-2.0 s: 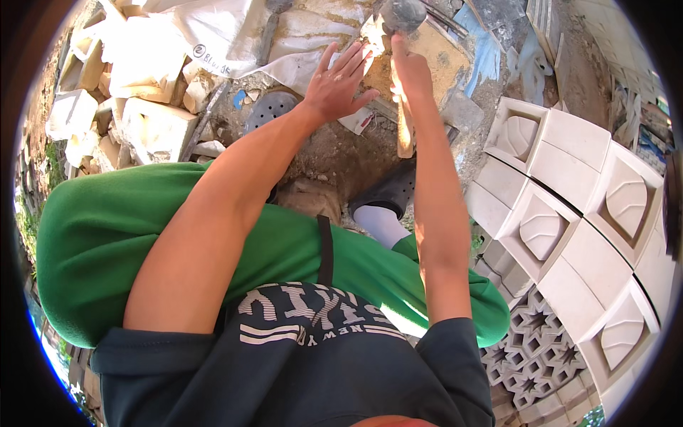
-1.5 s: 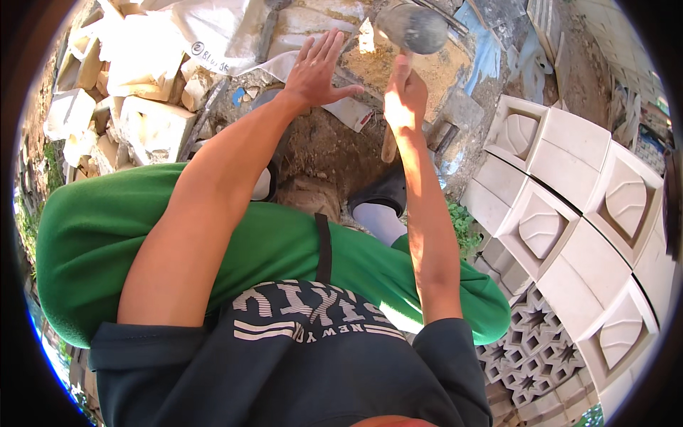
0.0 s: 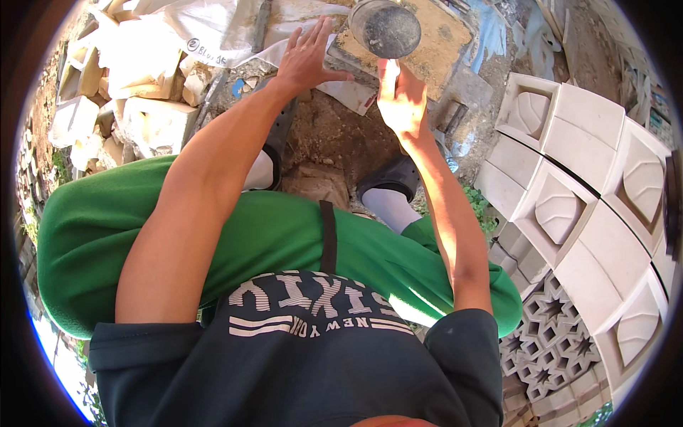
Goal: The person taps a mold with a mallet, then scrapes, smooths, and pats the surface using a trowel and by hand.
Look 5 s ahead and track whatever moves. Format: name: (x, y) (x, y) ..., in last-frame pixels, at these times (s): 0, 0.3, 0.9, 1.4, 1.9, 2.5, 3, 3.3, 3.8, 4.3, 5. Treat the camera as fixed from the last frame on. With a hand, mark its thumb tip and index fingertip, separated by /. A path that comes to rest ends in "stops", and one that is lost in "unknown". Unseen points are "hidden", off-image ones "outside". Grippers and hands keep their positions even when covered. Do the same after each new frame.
rubber mallet with wooden handle: (392, 62) (394, 62) (414, 65) (428, 77) (444, 90) (458, 117) (472, 99) (484, 102) (477, 113) (448, 106) (439, 115)
right hand: (379, 59)/(385, 71) (399, 62)/(398, 82) (407, 72)/(408, 89) (419, 83)/(423, 113) (432, 94)/(437, 118) (449, 114)/(439, 135) (464, 95)/(447, 126) (485, 100)/(464, 126) (479, 111)/(459, 135) (437, 110)/(430, 140) (435, 117)/(431, 143)

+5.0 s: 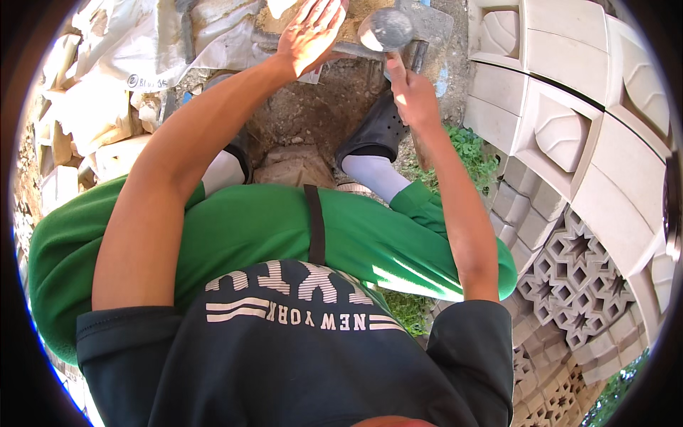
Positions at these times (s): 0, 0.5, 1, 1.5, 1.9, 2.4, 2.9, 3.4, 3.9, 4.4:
rubber mallet with wooden handle: (394, 59) (435, 66) (413, 106) (409, 97) (423, 63) (446, 49) (424, 95) (418, 102) (408, 110) (430, 81)
square metal plate with handle: (425, 41) (425, 41) (425, 41) (425, 41) (421, 51) (434, 43) (439, 34) stops
left hand: (333, 27)/(340, 5) (351, 43)/(376, 24) (364, 57)/(392, 41) (358, 55)/(389, 40) (360, 55)/(399, 26) (366, 57)/(401, 35) (366, 56)/(394, 34) (362, 54)/(388, 34) (362, 56)/(393, 36) (373, 53)/(399, 22)
right hand: (388, 61)/(396, 90) (427, 61)/(420, 80) (416, 103)/(398, 116) (399, 96)/(393, 117) (406, 63)/(416, 71) (440, 46)/(447, 48) (426, 80)/(405, 95) (425, 90)/(408, 106) (410, 100)/(397, 117) (423, 78)/(412, 99)

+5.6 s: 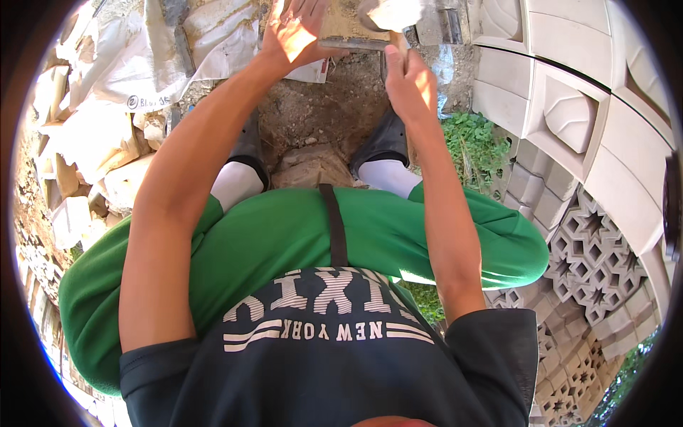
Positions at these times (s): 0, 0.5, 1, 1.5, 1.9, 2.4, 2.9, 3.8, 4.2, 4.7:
rubber mallet with wooden handle: (398, 43) (387, 49) (437, 31) (439, 30) (421, 9) outside outside outside outside (354, 17)
left hand: (340, 47)/outside (343, 46)/outside (364, 53)/(372, 12) (384, 51)/outside (380, 66)/(379, 18) (334, 61)/(353, 22) (315, 28)/outside (317, 19)/outside (320, 45)/(319, 5) (306, 38)/outside
right hand: (396, 46)/(401, 64) (378, 58)/(394, 74) (424, 30)/(426, 49) (426, 33)/(425, 54) (409, 10)/(413, 30) outside/(410, 12) (383, 1)/(393, 17) outside (367, 13)/(372, 8) (347, 25)/(370, 43)

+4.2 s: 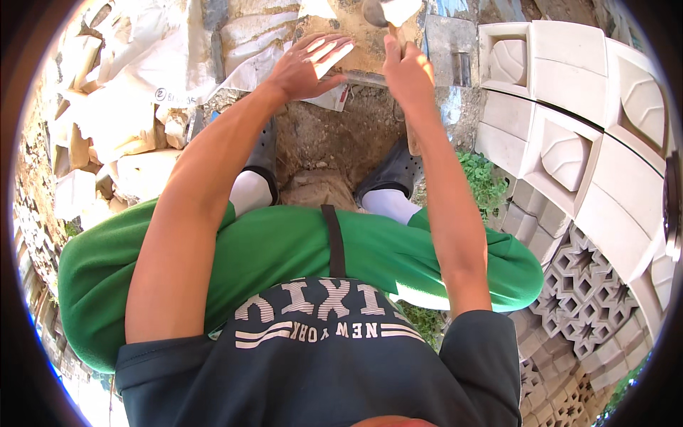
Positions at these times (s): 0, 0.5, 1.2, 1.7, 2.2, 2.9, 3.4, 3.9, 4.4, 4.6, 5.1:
rubber mallet with wooden handle: (395, 37) (378, 55) (408, 86) (440, 98) (435, 78) (490, 73) (446, 61) (456, 76) (425, 95) (420, 96) (417, 93)
left hand: (343, 76)/(348, 39) (332, 67)/(313, 17) (341, 79)/(339, 28) (357, 80)/(351, 34) (360, 82)/(350, 39) (410, 92)/(398, 45) (348, 93)/(355, 59) (338, 80)/(339, 45) (337, 73)/(341, 47) (337, 79)/(341, 51) (343, 82)/(340, 58)
right hand: (389, 51)/(394, 47) (370, 61)/(389, 80) (391, 90)/(403, 102) (423, 95)/(427, 106) (419, 78)/(422, 96) (478, 62)/(455, 81) (430, 63)/(425, 90) (445, 74)/(436, 96) (414, 93)/(405, 111) (410, 91)/(408, 103) (437, 45)/(436, 47)

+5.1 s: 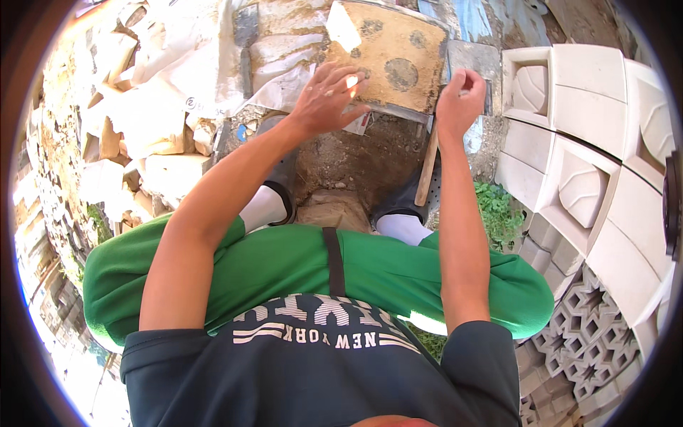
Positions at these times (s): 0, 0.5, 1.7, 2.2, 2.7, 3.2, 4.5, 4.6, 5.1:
flat metal trowel: (246, 36) (246, 36) (374, 76) (373, 46) (413, 17) (434, 62) (339, 41) (370, 32) (378, 37)
left hand: (366, 107)/(364, 83) (379, 145)/(389, 122) (343, 44)/(327, 31) (340, 41)/(330, 33) (342, 43)/(328, 25) (338, 23)/(318, 11) (273, 42)/(290, 53) (265, 45)/(278, 58) (286, 38)/(284, 52)
right hand: (459, 73)/(458, 74) (241, 78)/(270, 46) (375, 116)/(394, 102) (375, 91)/(395, 75) (403, 46)/(422, 44) (420, 87)/(435, 87) (341, 79)/(356, 68) (363, 68)/(380, 60) (364, 63)/(377, 63)

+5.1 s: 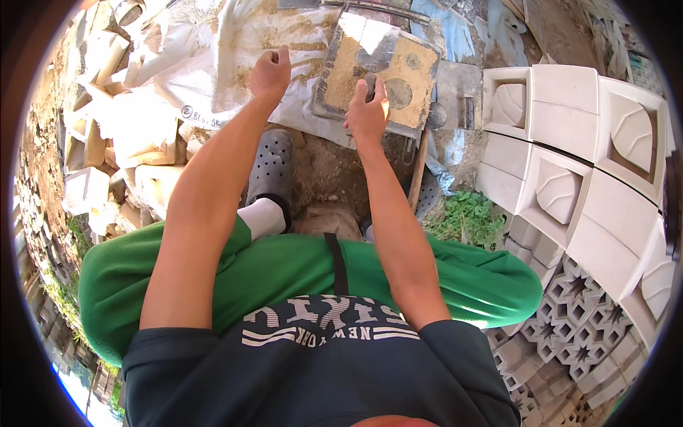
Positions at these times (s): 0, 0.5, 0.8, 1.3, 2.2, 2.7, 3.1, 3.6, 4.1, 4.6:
flat metal trowel: (375, 56) (362, 87) (357, 87) (392, 118) (347, 104) (342, 123) (346, 157) (341, 110) (353, 154) (363, 125)
left hand: (284, 51)/(279, 65) (286, 42)/(279, 48) (279, 53)/(275, 59) (342, 125)/(351, 89) (341, 69)/(318, 38) (345, 100)/(299, 65) (352, 138)/(296, 96) (343, 95)/(284, 68) (354, 138)/(294, 102) (367, 110)/(311, 64)
right hand: (360, 80)/(370, 80) (363, 125)/(374, 114) (356, 127)/(366, 114) (374, 154)/(385, 148) (345, 144)/(352, 126) (341, 166)/(346, 145) (348, 199)/(352, 180) (350, 152)/(352, 134) (358, 198)/(362, 177) (365, 168)/(370, 149)

